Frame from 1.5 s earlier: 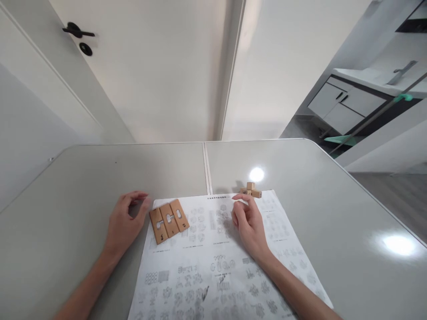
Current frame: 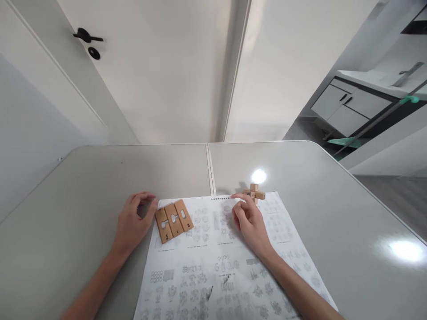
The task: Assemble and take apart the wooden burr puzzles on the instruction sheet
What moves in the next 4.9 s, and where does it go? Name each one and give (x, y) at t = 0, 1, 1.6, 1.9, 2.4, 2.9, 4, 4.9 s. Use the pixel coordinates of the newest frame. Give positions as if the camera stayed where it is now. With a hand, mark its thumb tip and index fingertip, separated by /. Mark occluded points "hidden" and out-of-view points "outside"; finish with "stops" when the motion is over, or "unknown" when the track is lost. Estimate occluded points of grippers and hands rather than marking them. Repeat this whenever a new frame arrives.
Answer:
pale wooden notched bar: (255, 193) (254, 192) (211, 226) (200, 245) (200, 250) (198, 253) (203, 235) (191, 227)
pale wooden notched bar: (255, 193) (254, 192) (211, 226) (202, 246) (198, 251) (202, 256) (205, 240) (204, 238)
pale wooden bar with wide notch: (257, 195) (256, 196) (213, 227) (203, 247) (205, 250) (211, 252) (215, 237) (206, 228)
left hand: (155, 200)/(154, 199) (154, 201)/(154, 200) (192, 249)/(193, 217) (202, 265)/(206, 226) (205, 279)/(205, 230) (213, 282)/(208, 234) (198, 241)/(205, 231) (184, 230)/(189, 227)
right hand: (236, 208)/(231, 202) (237, 201)/(243, 190) (231, 218)/(228, 237) (219, 246)/(215, 259) (203, 257)/(200, 266) (205, 261)/(214, 257) (201, 263)/(202, 224) (203, 252)/(207, 225)

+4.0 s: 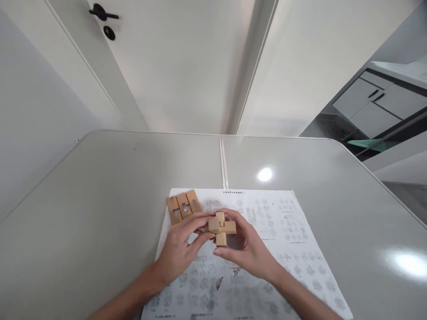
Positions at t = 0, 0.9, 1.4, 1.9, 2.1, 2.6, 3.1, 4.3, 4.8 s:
pale wooden notched bar: (214, 225) (202, 217) (203, 214) (208, 219) (208, 223) (208, 228) (207, 231) (178, 204) (195, 212)
pale wooden bar with wide notch: (227, 228) (217, 218) (216, 219) (218, 231) (215, 236) (215, 237) (214, 252) (200, 270) (230, 231)
left hand: (210, 230)/(217, 221) (197, 218)/(201, 216) (200, 218)/(202, 220) (206, 224)/(206, 227) (208, 227)/(206, 230) (206, 224)/(212, 228) (210, 230)/(201, 233) (188, 204)/(175, 215) (187, 203)/(194, 206)
right hand: (214, 252)/(215, 213) (214, 241)/(219, 215) (217, 239)/(221, 206) (224, 240)/(220, 229) (221, 246)/(217, 237) (226, 243)/(220, 233) (222, 261)/(218, 256) (214, 273)/(212, 292) (235, 216)/(233, 224)

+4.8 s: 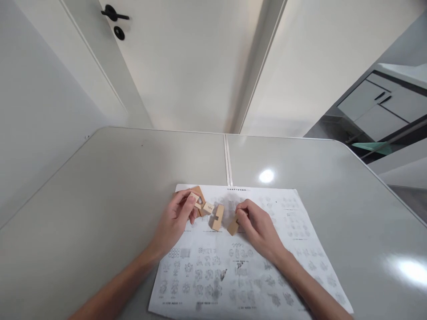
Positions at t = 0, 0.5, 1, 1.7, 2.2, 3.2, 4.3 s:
brown wooden slat with side notch (marked 2): (181, 200) (181, 200) (181, 200) (181, 200) (181, 200) (182, 209) (167, 227)
brown wooden slat with side notch (marked 1): (192, 194) (192, 194) (192, 194) (192, 194) (192, 194) (191, 203) (177, 220)
brown wooden slat with closed slot (marked 3): (199, 196) (199, 196) (199, 196) (199, 196) (199, 196) (199, 198) (188, 218)
pale wooden notched bar: (202, 204) (211, 217) (216, 215) (216, 217) (213, 221) (207, 222) (202, 213)
pale wooden bar with wide notch: (235, 224) (224, 212) (236, 218) (230, 223) (228, 223) (222, 224) (217, 220)
left hand: (195, 195)/(200, 199) (207, 209)/(208, 210) (222, 233)/(222, 211) (220, 235)/(221, 214) (220, 239)/(220, 207) (198, 217)/(198, 186) (187, 229)/(188, 200)
right hand: (240, 210)/(237, 218) (231, 218)/(227, 209) (246, 203)/(238, 212) (237, 210)/(231, 213) (237, 213)/(226, 215) (222, 234)/(220, 210) (206, 229)/(202, 203)

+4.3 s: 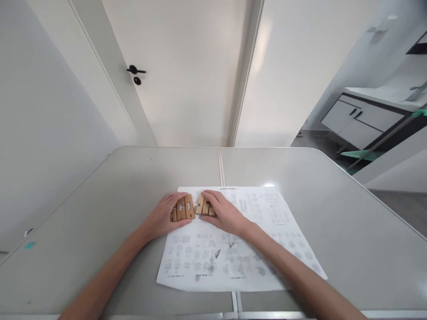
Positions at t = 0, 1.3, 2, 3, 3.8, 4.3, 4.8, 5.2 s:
brown wooden slat with side notch (marked 2): (173, 212) (161, 220) (160, 218) (150, 216) (154, 232) (155, 232) (155, 233) (168, 240)
brown wooden slat with side notch (marked 1): (181, 209) (181, 210) (181, 210) (181, 210) (181, 210) (179, 214) (186, 243) (193, 262)
left hand: (189, 219)/(189, 196) (166, 226)/(167, 205) (159, 223)/(152, 223) (148, 220)/(148, 225) (159, 237)/(159, 236) (160, 236)/(159, 236) (160, 238)/(159, 238) (168, 248)/(171, 246)
right hand: (203, 217)/(200, 195) (261, 260)/(254, 250) (261, 260)/(254, 251) (260, 261)/(254, 253) (182, 225)/(183, 213) (178, 228)/(180, 222) (182, 263)/(183, 248) (202, 279)/(197, 270)

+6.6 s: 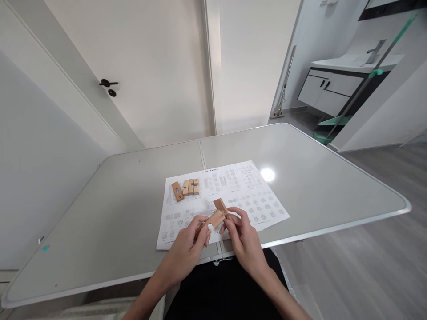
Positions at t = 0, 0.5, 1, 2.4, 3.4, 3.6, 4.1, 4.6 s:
brown wooden slat with side notch (marked 2): (212, 221) (217, 223) (187, 217) (179, 221) stops
brown wooden slat with side notch (marked 1): (222, 211) (227, 213) (227, 214) (222, 218) (210, 240) (208, 241) (203, 247) (194, 237)
brown wooden slat with closed slot (marked 3): (177, 191) (177, 191) (177, 191) (184, 203) (213, 241) (209, 241) (208, 248) (169, 228)
left hand: (210, 226)/(214, 231) (215, 225)/(220, 229) (184, 219)/(185, 225) (186, 214)/(180, 191) (210, 276)/(208, 218) (209, 274)/(204, 216) (208, 280)/(202, 223) (170, 240)/(159, 213)
right hand: (228, 221)/(225, 212) (230, 225)/(226, 211) (231, 224)/(228, 213) (227, 224)/(222, 220) (223, 239)/(214, 243) (225, 237)/(214, 239) (220, 241)/(209, 247) (208, 233)/(208, 243)

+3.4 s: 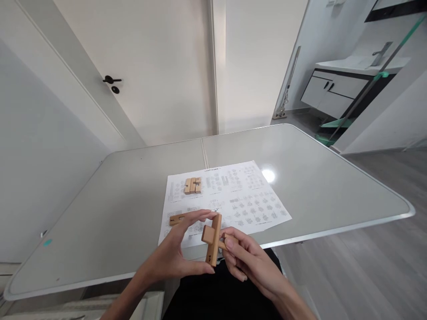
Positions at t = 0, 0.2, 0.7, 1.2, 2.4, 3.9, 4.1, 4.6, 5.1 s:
brown wooden slat with side notch (marked 2): (180, 218) (180, 218) (180, 218) (180, 218) (181, 220) (197, 224) (198, 224) stops
brown wooden slat with side notch (marked 1): (213, 237) (212, 238) (206, 244) (196, 234) (186, 236) stops
brown wooden slat with closed slot (marked 3): (214, 239) (210, 238) (209, 246) (169, 226) (205, 228) (211, 215) (212, 215) (213, 216) (215, 216)
left hand: (212, 273)/(210, 215) (211, 271)/(206, 213) (209, 277)/(204, 220) (171, 237)/(161, 210) (180, 220)/(178, 217) (196, 221)/(193, 235) (197, 221)/(194, 234) (197, 223)/(195, 236) (199, 223)/(197, 237)
right hand: (225, 237)/(216, 241) (227, 235)/(216, 236) (223, 238)/(211, 245) (209, 230)/(209, 240) (206, 229)/(208, 243) (216, 228)/(209, 203) (217, 228)/(210, 202) stops

